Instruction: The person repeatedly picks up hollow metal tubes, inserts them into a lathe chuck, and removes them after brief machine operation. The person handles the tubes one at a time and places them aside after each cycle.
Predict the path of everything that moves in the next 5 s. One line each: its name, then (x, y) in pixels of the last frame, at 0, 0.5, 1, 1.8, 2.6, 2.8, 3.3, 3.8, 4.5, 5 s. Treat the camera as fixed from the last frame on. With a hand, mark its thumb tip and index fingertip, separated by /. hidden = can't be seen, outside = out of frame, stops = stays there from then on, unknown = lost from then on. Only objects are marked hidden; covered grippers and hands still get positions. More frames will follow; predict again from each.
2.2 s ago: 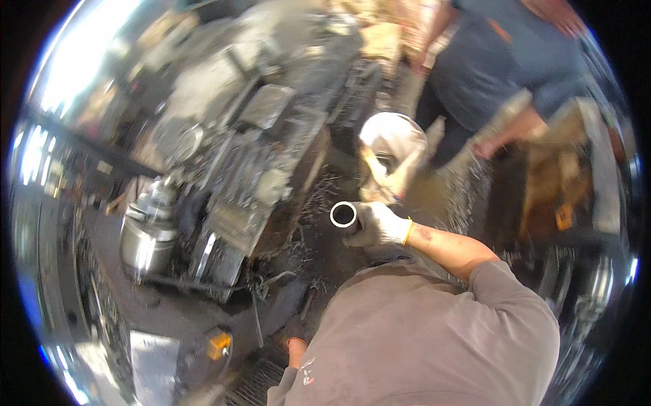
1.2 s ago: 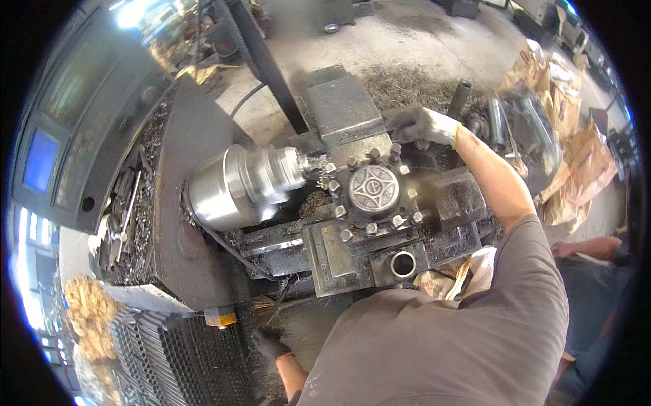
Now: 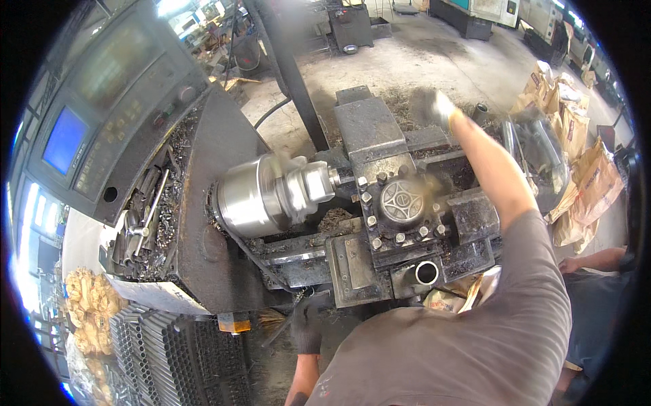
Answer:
hollow steel tube: (419, 276) (419, 276) (419, 276) (419, 276) (360, 153) (363, 170) (326, 165) (315, 186) hidden hidden
hollow steel tube: (334, 178) (333, 173) (367, 166) (489, 299) hidden hidden hidden hidden hidden hidden
left hand: (314, 309)/(311, 304) (345, 214)/(335, 182) (338, 185)/(329, 161) (312, 187)/(316, 158) (283, 305)/(284, 297) (242, 331)/(247, 319) (231, 333)/(240, 328) (196, 264)/(178, 257) (309, 319)/(302, 313) outside
right hand: (414, 109)/(415, 105) (347, 188)/(357, 182) (392, 168)/(395, 166) (493, 301)/(497, 299) (402, 156)/(391, 141) (391, 170)/(393, 164) (330, 178)/(316, 158) (400, 257)/(379, 246) (353, 331)/(342, 326) (297, 392)/(292, 387)

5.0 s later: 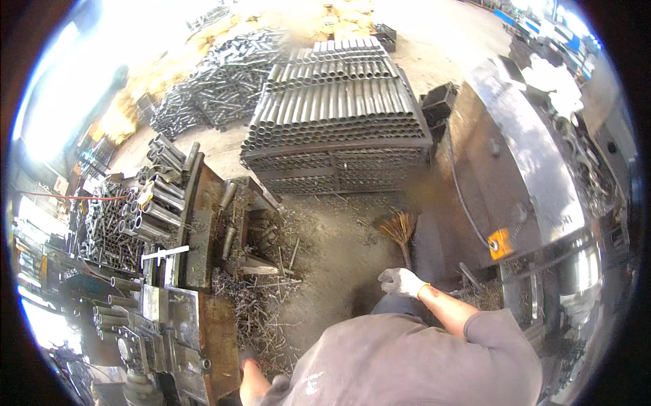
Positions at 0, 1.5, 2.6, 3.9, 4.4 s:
hollow steel tube: hidden (325, 92) (167, 392) stops
left hand: (260, 345)/(258, 349) (293, 242)/(287, 246) (185, 377)/(178, 379) outside outside
right hand: (383, 287)/(381, 277) (325, 103)/(323, 103) (176, 354)/(169, 360) (126, 379)/(117, 376) (106, 361)/(103, 356)

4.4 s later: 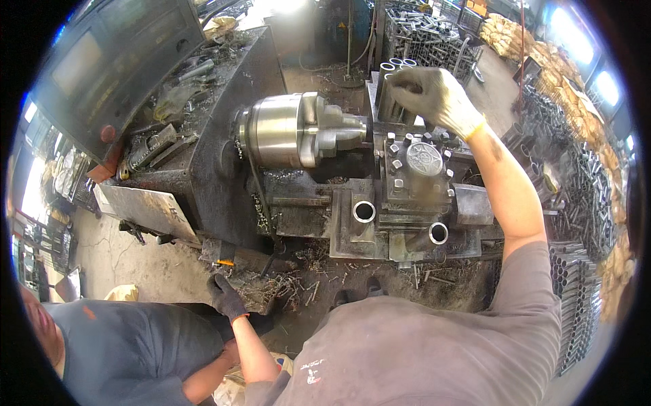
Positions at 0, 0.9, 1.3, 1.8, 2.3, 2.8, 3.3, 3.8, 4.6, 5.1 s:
hollow steel tube: (362, 215) (362, 215) (362, 215) (362, 215) (362, 215) (362, 215) (362, 215) (362, 219) (360, 188) (369, 208)
hollow steel tube: (364, 129) (364, 129) (364, 129) (364, 129) (368, 127) (366, 128) (364, 130) (361, 131) (359, 140) (350, 135)
left hand: (217, 276)/(215, 277) (243, 273)/(248, 272) (309, 261)/(307, 255) (342, 165)/(344, 137) (366, 138)/(367, 117) (362, 139)/(363, 116) (364, 139)/(366, 115) (367, 228)/(363, 193) (376, 198)/(365, 183) (350, 193)/(338, 160)
right hand: (400, 97)/(396, 85) (413, 132)/(414, 131) (409, 136)/(410, 134) (381, 131)/(378, 120) (366, 149)/(360, 148) (371, 150)/(363, 152) (370, 150)/(364, 148) (364, 149)/(373, 148) (365, 152)/(368, 153) (353, 153)/(360, 148)

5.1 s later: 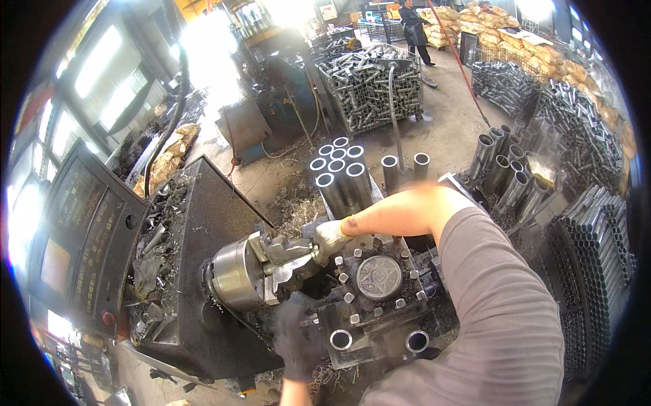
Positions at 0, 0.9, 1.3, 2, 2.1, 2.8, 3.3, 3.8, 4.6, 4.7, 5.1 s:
hollow steel tube: (341, 340) (341, 340) (341, 340) (347, 333) (345, 322) (345, 240) (346, 239) (343, 239) (342, 231) (326, 242) (328, 236)
hollow steel tube: (314, 247) (347, 237) (356, 228) (371, 202) hidden hidden hidden hidden hidden hidden hidden
left hand: (325, 318)/(301, 295) (327, 255)/(318, 234) (325, 246)/(321, 232) (364, 339)/(340, 319) (368, 331)/(350, 315) (311, 354)/(312, 352) (241, 396)/(254, 395) (239, 396)/(250, 394) (244, 388)/(249, 380) (243, 387)/(249, 381) (243, 387)/(250, 385)
right hand: (323, 265)/(329, 254) (368, 241)/(365, 243) (373, 230)/(375, 229) (369, 212)/(360, 199) (337, 237)/(318, 223) (373, 238)/(373, 226) (374, 239)/(373, 232) (369, 238)/(363, 231) (358, 227)/(355, 220) (337, 242)/(338, 234) (342, 243)/(346, 235)

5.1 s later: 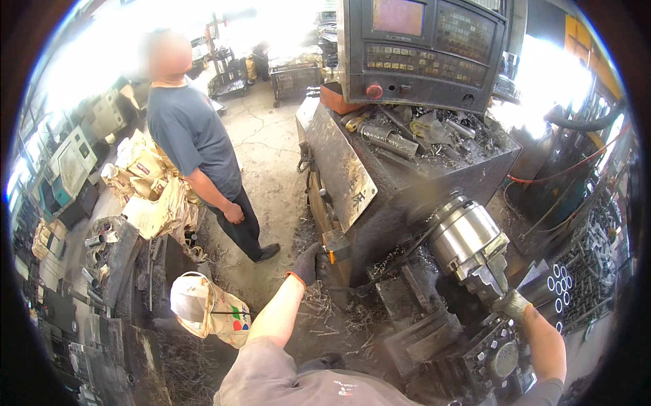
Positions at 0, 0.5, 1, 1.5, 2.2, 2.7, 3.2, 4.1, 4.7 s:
left hand: (318, 243)/(323, 250) (317, 244)/(325, 251) (317, 244)/(323, 253) (318, 242)/(322, 253) (312, 243)/(320, 247) (306, 238)/(305, 250) (315, 245)/(320, 251) (305, 241)/(306, 251) (309, 239)/(317, 243)
right hand: (491, 310)/(497, 311) (495, 305)/(497, 298) (493, 306)/(496, 311) (495, 306)/(496, 311) (489, 305)/(488, 294) (476, 308)/(477, 307) (489, 307)/(493, 283) (505, 321)/(509, 319) (545, 334)/(554, 326)

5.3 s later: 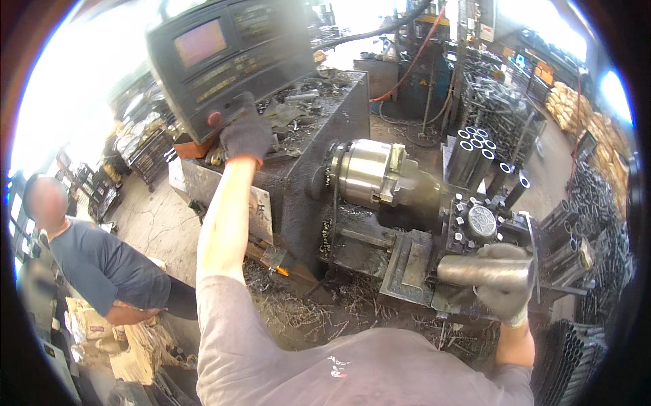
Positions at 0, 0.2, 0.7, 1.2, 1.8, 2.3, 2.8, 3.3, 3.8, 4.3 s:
hollow steel tube: (484, 271) (474, 309) (439, 320) (340, 315) outside outside hidden hidden hidden hidden
left hand: (262, 120)/(243, 100) (256, 113)/(235, 96) (419, 345)/(419, 316) (338, 316)/(352, 316) outside outside outside unknown
right hand: (482, 273)/(467, 267) (455, 319)/(451, 306) (424, 336)/(424, 316) (391, 351)/(382, 340) (285, 404)/(285, 397) outside unknown

